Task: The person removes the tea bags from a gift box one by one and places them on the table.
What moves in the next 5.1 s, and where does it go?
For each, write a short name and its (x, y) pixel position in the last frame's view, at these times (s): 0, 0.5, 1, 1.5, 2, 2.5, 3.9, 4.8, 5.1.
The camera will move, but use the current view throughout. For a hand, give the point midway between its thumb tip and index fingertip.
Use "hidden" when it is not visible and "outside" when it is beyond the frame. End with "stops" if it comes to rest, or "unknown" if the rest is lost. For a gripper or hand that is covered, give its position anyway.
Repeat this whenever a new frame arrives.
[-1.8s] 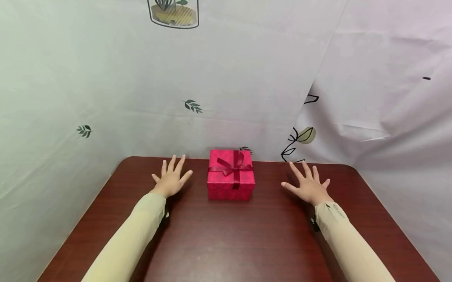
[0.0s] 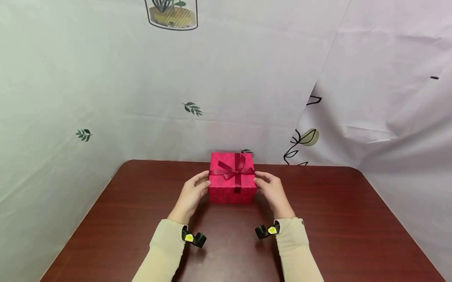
red gift box lid with ribbon bow: (232, 171) (233, 171) (234, 167) (227, 161) (209, 159) (188, 161) (178, 181) stops
left hand: (205, 178) (207, 177) (206, 173) (196, 166) (175, 164) (153, 163) (148, 184) (154, 184) (156, 183)
right hand: (253, 177) (254, 176) (255, 172) (250, 168) (231, 173) (206, 178) (191, 193) unknown

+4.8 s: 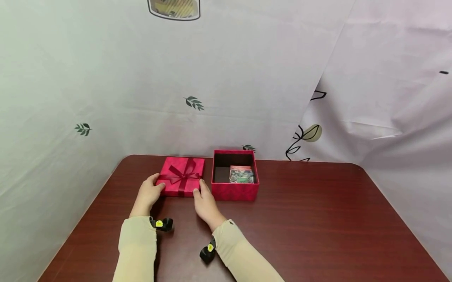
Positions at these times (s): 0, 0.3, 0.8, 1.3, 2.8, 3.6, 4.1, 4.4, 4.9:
left hand: (155, 180) (157, 179) (161, 173) (176, 169) (230, 171) (231, 177) (231, 174) (232, 172) (232, 167)

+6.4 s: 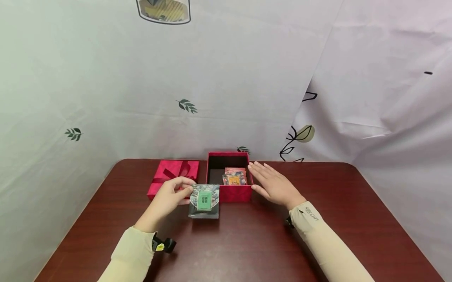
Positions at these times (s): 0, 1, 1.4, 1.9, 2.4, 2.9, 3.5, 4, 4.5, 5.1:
green-label tea bag: (204, 201) (186, 215) stops
left hand: (190, 189) (172, 204) (172, 206) (175, 198) (194, 181) (217, 172) (225, 173) (226, 180) (226, 177) (230, 171)

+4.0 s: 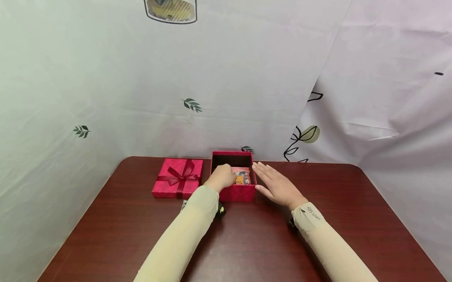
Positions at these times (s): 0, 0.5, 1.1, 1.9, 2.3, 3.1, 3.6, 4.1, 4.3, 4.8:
orange-label tea bag: (241, 179) (241, 179) (242, 178) (242, 175) (238, 171) (230, 175) (227, 194) (224, 210) (222, 213) (221, 217)
left hand: (230, 179) (230, 176) (234, 170) (232, 165) (227, 162) (213, 166) (210, 184) (209, 200) (207, 203) (205, 209)

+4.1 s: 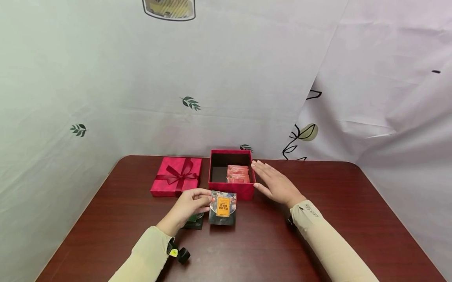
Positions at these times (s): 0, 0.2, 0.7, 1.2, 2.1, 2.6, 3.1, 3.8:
left hand: (208, 198) (206, 202) (205, 207) (203, 208) (217, 187) (226, 170) (231, 168) (230, 172)

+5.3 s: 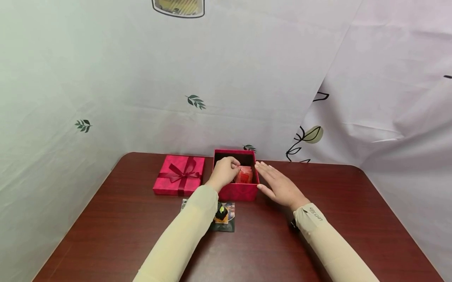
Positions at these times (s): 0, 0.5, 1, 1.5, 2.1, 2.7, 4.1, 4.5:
red-label tea bag: (244, 175) (245, 172) (244, 167) (252, 188) (252, 204) (255, 217) (250, 218) (250, 218)
left hand: (237, 168) (237, 163) (232, 156) (237, 175) (240, 192) (244, 204) (237, 202) (241, 197)

